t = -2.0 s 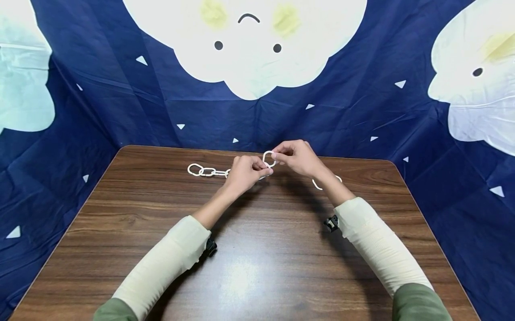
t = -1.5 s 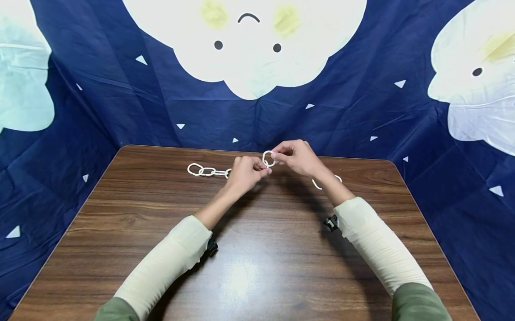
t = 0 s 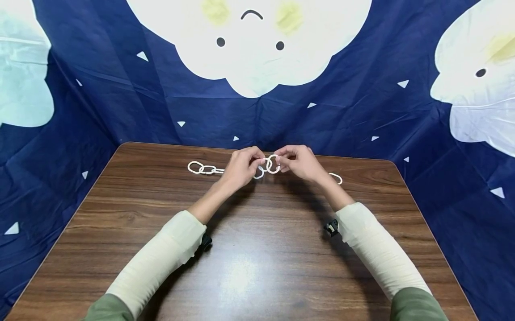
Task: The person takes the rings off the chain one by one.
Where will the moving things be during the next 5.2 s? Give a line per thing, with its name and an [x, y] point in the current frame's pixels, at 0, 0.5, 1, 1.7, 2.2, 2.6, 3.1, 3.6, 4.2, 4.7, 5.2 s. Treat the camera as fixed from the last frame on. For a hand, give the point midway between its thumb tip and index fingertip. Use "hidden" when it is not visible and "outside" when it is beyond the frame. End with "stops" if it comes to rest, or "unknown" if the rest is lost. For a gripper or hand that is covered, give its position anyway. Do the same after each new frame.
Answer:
white plastic link chain: [222, 171] [222, 171] [222, 171] [224, 172] [225, 171] [226, 173] [225, 173] [224, 172] [247, 179] stops
white plastic ring: [274, 164] [274, 167] [275, 168] [277, 171] [277, 174] [278, 177] [278, 179] [283, 180] [298, 186] [306, 183] [309, 182]
right hand: [268, 157] [270, 161] [271, 164] [273, 166] [271, 169] [270, 171] [267, 173] [275, 174] [293, 181] [300, 178] [301, 175]

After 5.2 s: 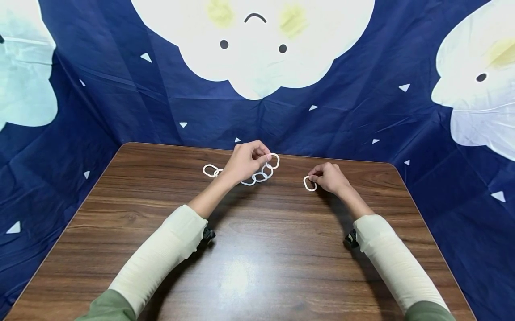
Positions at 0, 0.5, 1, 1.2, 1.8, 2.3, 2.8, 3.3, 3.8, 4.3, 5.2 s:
right hand: [302, 177] [307, 175] [320, 175] [322, 179] [319, 180] [317, 181] [318, 176] [291, 160] [275, 153] [270, 155] [270, 154]

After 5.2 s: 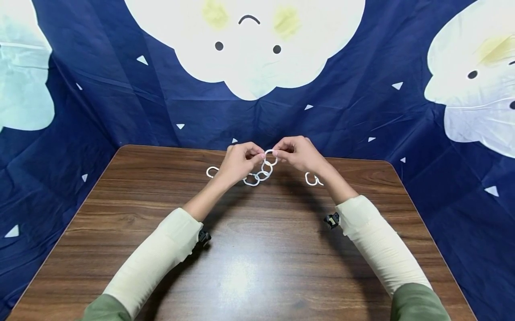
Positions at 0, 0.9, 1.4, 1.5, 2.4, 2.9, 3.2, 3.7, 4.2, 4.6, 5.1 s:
white plastic link chain: [252, 180] [226, 175] [227, 175] [226, 175] [254, 180] stops
white plastic ring: [271, 158] [271, 158] [272, 159] [273, 159] [277, 170] [274, 175] [273, 175] [273, 173] stops
left hand: [258, 155] [266, 171] [262, 170] [261, 168] [257, 161] stops
right hand: [267, 154] [267, 154] [269, 155] [270, 155] [268, 163] [265, 169] [265, 169] [265, 167] stops

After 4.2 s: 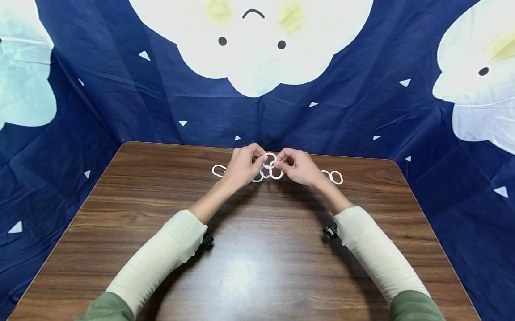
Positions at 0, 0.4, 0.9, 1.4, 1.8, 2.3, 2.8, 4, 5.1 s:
white plastic ring: [276, 170] [275, 169] [275, 169] [280, 170] [292, 172] [306, 175] [319, 175] [336, 192] [341, 192]
right hand: [269, 164] [270, 163] [270, 162] [273, 162] [285, 165] [301, 168] [315, 169] [332, 187] [337, 188]

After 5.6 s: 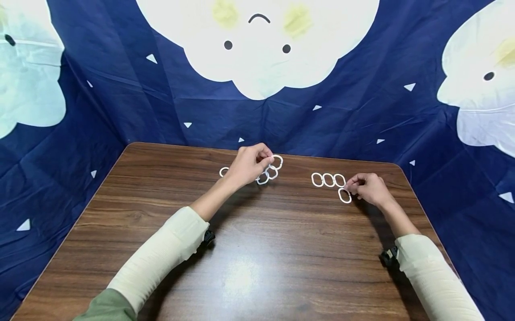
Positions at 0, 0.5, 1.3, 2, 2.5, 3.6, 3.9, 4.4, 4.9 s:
right hand: [341, 188] [332, 179] [311, 168] [291, 162] [279, 161] [274, 160] stops

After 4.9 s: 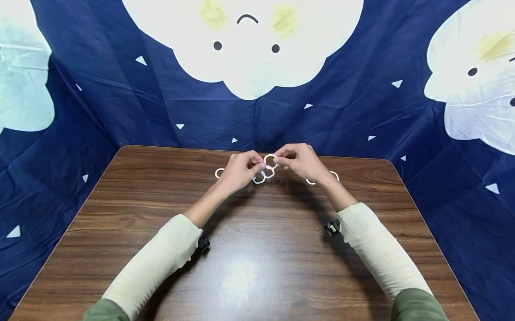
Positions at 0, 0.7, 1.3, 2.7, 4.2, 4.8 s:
white plastic link chain: [259, 177] [260, 178] [230, 176] [230, 176] [258, 179] [257, 180]
white plastic ring: [270, 161] [270, 161] [270, 160] [271, 160] [279, 168] [277, 172]
left hand: [257, 164] [258, 170] [265, 174] [263, 173] [257, 164] [256, 164]

